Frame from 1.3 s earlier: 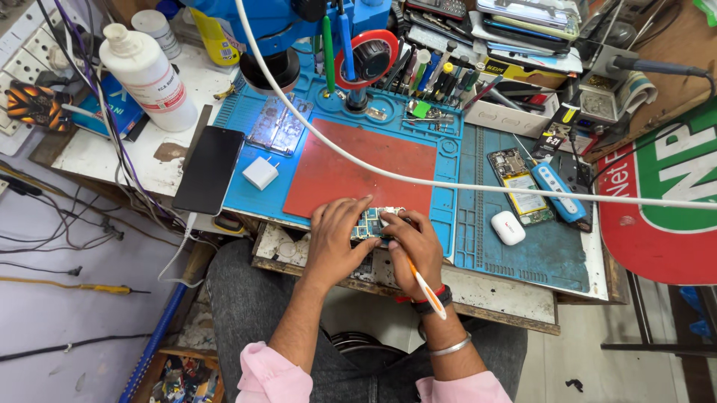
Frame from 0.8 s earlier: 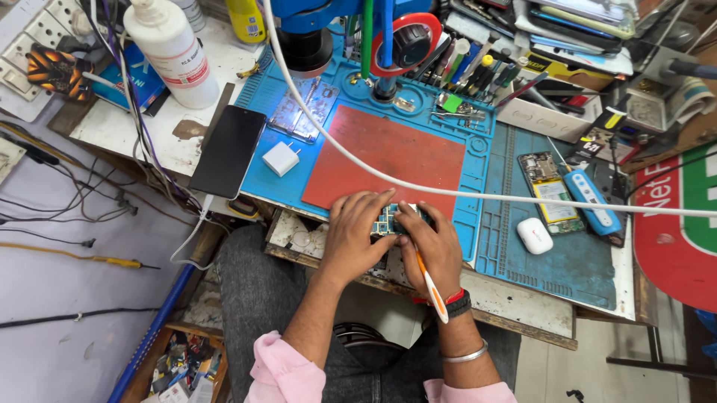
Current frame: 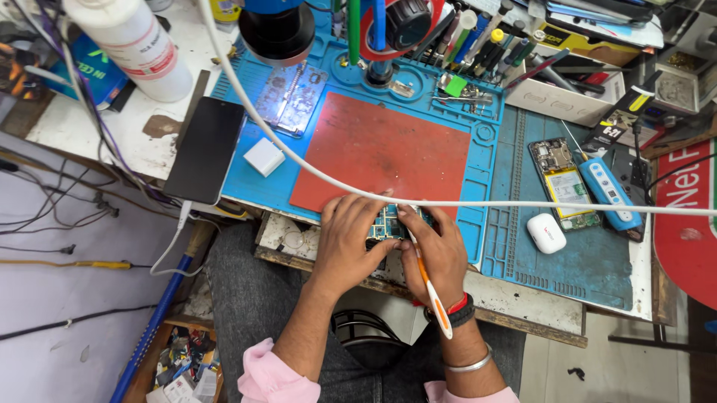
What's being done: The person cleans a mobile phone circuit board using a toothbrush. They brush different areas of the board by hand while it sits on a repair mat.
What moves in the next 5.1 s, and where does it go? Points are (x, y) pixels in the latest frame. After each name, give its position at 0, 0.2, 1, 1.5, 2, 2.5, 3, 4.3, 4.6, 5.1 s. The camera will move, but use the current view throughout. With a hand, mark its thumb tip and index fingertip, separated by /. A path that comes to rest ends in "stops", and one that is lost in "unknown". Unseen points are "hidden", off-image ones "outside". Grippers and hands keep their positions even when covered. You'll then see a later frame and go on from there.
orange and white toothbrush: (427, 279) (432, 285) (430, 281) (452, 275) (470, 274) (448, 274) (442, 272) (441, 275) stops
right hand: (409, 242)/(405, 215) (408, 247)/(408, 227) (405, 240)/(405, 222) (431, 234)/(433, 222) (446, 250)/(450, 232) (426, 245)/(430, 231) (422, 246)/(427, 231) (421, 254)/(431, 235) (428, 252)/(436, 243) (420, 260)/(424, 237)

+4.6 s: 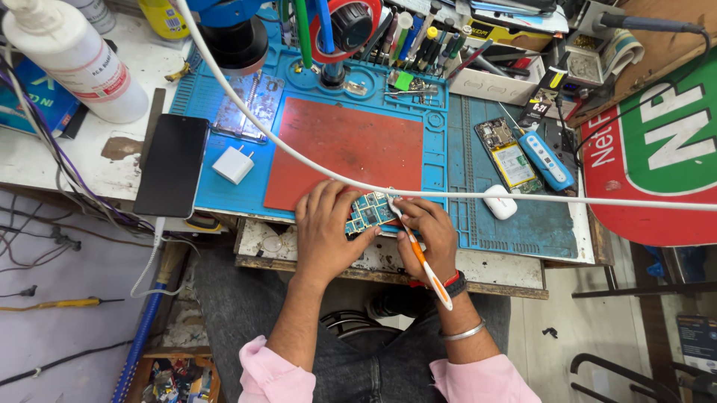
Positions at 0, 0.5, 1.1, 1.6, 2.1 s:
orange and white toothbrush: (420, 253) (418, 253) (409, 267) stops
right hand: (401, 231)/(406, 221) (395, 240)/(396, 218) (396, 247)/(386, 221) (390, 249)/(381, 233) (391, 245)/(382, 228)

